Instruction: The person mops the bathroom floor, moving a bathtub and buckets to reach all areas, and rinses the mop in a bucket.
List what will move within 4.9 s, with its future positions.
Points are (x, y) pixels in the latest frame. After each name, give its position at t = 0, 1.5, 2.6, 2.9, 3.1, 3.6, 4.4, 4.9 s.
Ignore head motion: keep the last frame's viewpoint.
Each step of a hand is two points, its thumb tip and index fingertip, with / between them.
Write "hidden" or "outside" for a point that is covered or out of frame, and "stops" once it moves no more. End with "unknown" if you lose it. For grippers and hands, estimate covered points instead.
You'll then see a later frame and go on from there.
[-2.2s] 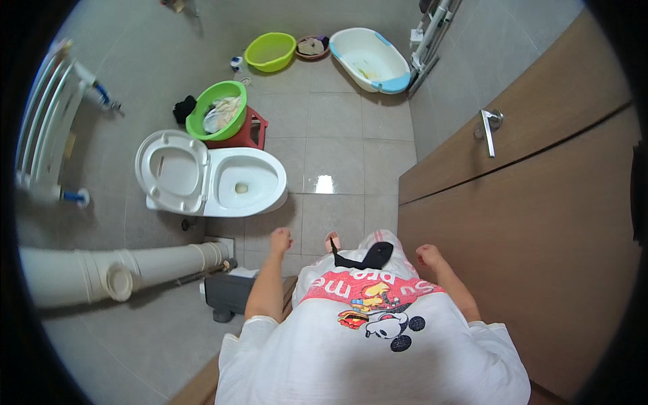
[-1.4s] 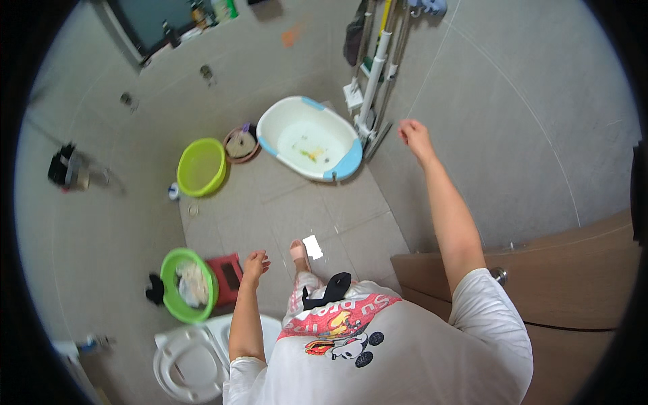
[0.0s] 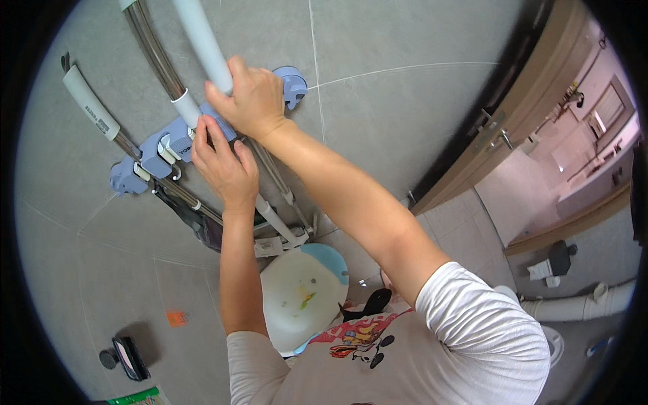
long-handled floor squeegee with white grip: (257, 150) (440, 333) (411, 309) (393, 299) (389, 295) (396, 303) (392, 295) (415, 323)
left hand: (235, 144)/(210, 117) (438, 360)/(439, 359) (404, 328)/(405, 326) (388, 309)/(391, 306) (382, 301)/(388, 298) (390, 312)/(395, 307) (386, 302)/(391, 297) (411, 346)/(415, 339)
right hand: (210, 89)/(232, 77) outside/(469, 396) (418, 385)/(423, 370) (405, 358)/(406, 343) (399, 348)/(398, 335) (419, 355)/(416, 346) (413, 344)/(412, 333) (435, 387)/(435, 377)

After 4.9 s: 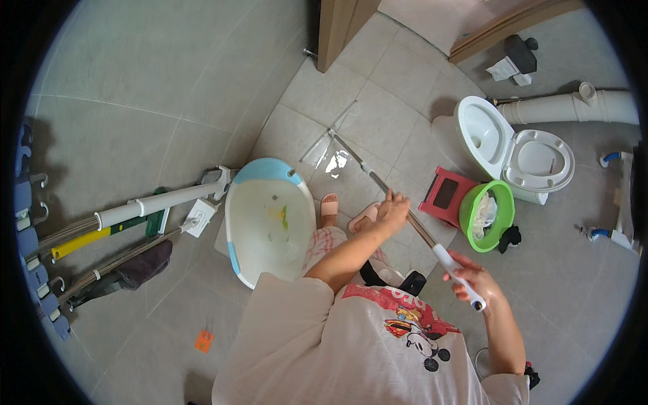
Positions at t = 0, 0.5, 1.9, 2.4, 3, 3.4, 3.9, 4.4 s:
long-handled floor squeegee with white grip: (390, 193) (352, 136) (322, 197) (378, 227) (433, 249) (431, 167) (409, 113) (426, 146)
brown wooden door with metal handle: (342, 25) (342, 25) (342, 25) (342, 25) (342, 25) (342, 25) outside outside
left hand: (404, 216)/(404, 206) (349, 139)/(352, 134) (325, 198)/(324, 194) (381, 231)/(382, 224) (433, 269)/(435, 261) (415, 83)/(406, 55) outside outside
right hand: (456, 273)/(450, 254) (404, 175)/(396, 162) (365, 260)/(361, 237) (430, 291)/(425, 269) (470, 328)/(468, 310) (457, 239)/(452, 220) (424, 142)/(416, 139) (445, 185)/(438, 180)

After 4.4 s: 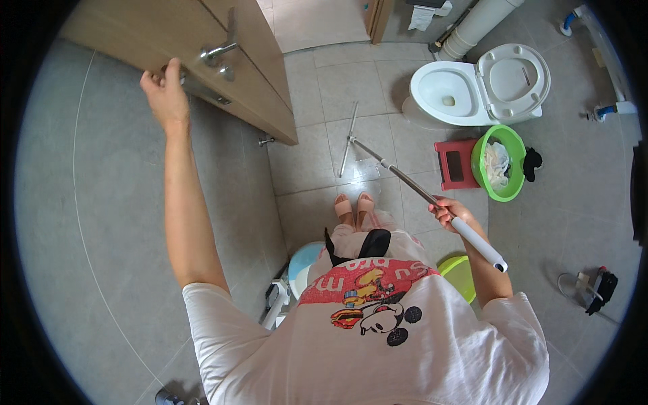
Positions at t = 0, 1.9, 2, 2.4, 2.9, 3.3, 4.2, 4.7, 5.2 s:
long-handled floor squeegee with white grip: (405, 179) (372, 141) (374, 144) (345, 127) (370, 160) (394, 192) (434, 203) (428, 209) (428, 199)
brown wooden door with metal handle: (213, 51) (326, 22) (326, 22) (326, 22) (326, 22) (326, 22) (326, 22) outside outside
left hand: (172, 60)/(161, 61) (384, 169)/(375, 142) (389, 171)/(382, 145) (360, 139)/(356, 126) (388, 183)/(387, 175) (410, 214)/(409, 207) (447, 226)/(449, 219) (385, 10)/outside (337, 13)/outside
right hand: (439, 202)/(432, 199) (396, 147)/(388, 150) (402, 150)/(394, 153) (364, 131)/(359, 133) (404, 176)/(391, 174) (425, 207)/(412, 204) (467, 223)/(457, 221) (453, 238)/(446, 234) (447, 219)/(441, 216)

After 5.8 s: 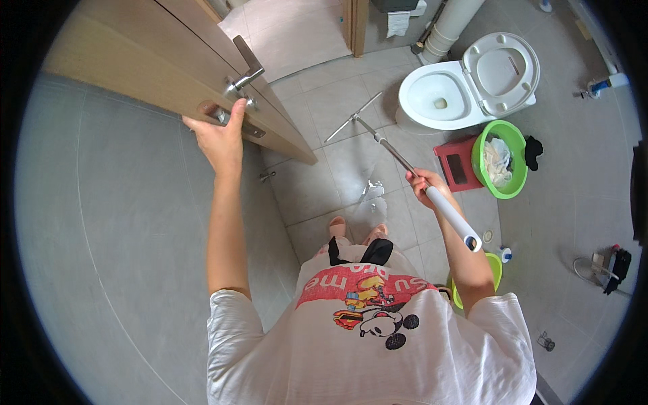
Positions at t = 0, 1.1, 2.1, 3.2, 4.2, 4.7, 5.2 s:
long-handled floor squeegee with white grip: (400, 159) (372, 141) (327, 92) (389, 49) (392, 135) (360, 115) (419, 132)
brown wooden door with metal handle: (197, 71) (146, 90) (166, 139) stops
left hand: (244, 102)/(199, 100) (170, 138)/(138, 144) (333, 112)/(336, 106) (400, 68)/(399, 64) (406, 170)/(405, 162) (384, 136)/(375, 133) (440, 163)/(436, 158)
right hand: (416, 171)/(412, 174) (390, 143)/(380, 151) (339, 109)/(339, 111) (401, 54)/(401, 59) (434, 157)/(429, 167) (404, 128)/(401, 126) (474, 145)/(471, 145)

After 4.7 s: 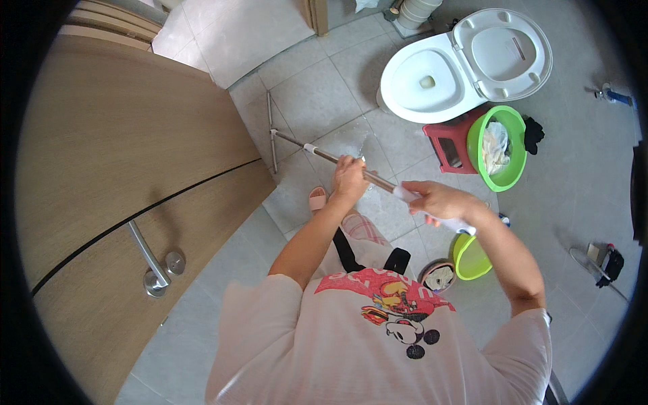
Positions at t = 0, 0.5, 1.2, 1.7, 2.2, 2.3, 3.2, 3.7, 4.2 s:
long-handled floor squeegee with white grip: (346, 166) (423, 179) (379, 43) (396, 18) (403, 27) (407, 36) (447, 11) (434, 27) (401, 111)
left hand: (376, 174)/(365, 171) (444, 202)/(439, 195) (387, 72)/(389, 68) (398, 45)/(400, 46) (406, 57)/(409, 59) (408, 68)/(412, 70) (450, 37)/(451, 37) (429, 54)/(431, 56) (391, 134)/(398, 136)
right hand: (414, 214)/(405, 190) (493, 246)/(487, 223) (435, 71)/(429, 77) (448, 30)/(438, 40) (466, 45)/(451, 58) (471, 59)/(456, 71) (485, 10)/(478, 21) (470, 34)/(455, 38) (452, 179)/(434, 172)

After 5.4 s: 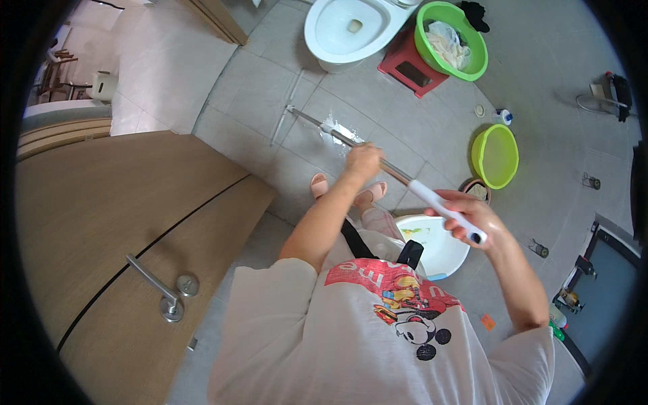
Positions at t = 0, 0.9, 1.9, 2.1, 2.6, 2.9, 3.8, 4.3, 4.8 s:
long-handled floor squeegee with white grip: (369, 156) (429, 144) (366, 178) (418, 172) (508, 167) (512, 154) (409, 227) (393, 231) (486, 141)
left hand: (375, 163)/(379, 160) (426, 151)/(427, 151) (365, 186)/(365, 182) (419, 182)/(422, 177) (513, 189)/(512, 184) (521, 168)/(514, 162) (465, 241)/(463, 237) (434, 239)/(434, 236) (550, 123)/(543, 113)
right hand: (449, 204)/(435, 195) (487, 204)/(473, 195) (435, 217)/(423, 206) (495, 211)/(485, 199) (572, 214)/(567, 204) (601, 183)/(606, 173) (383, 219)/(383, 218) (373, 231)/(372, 228) (459, 141)/(459, 140)

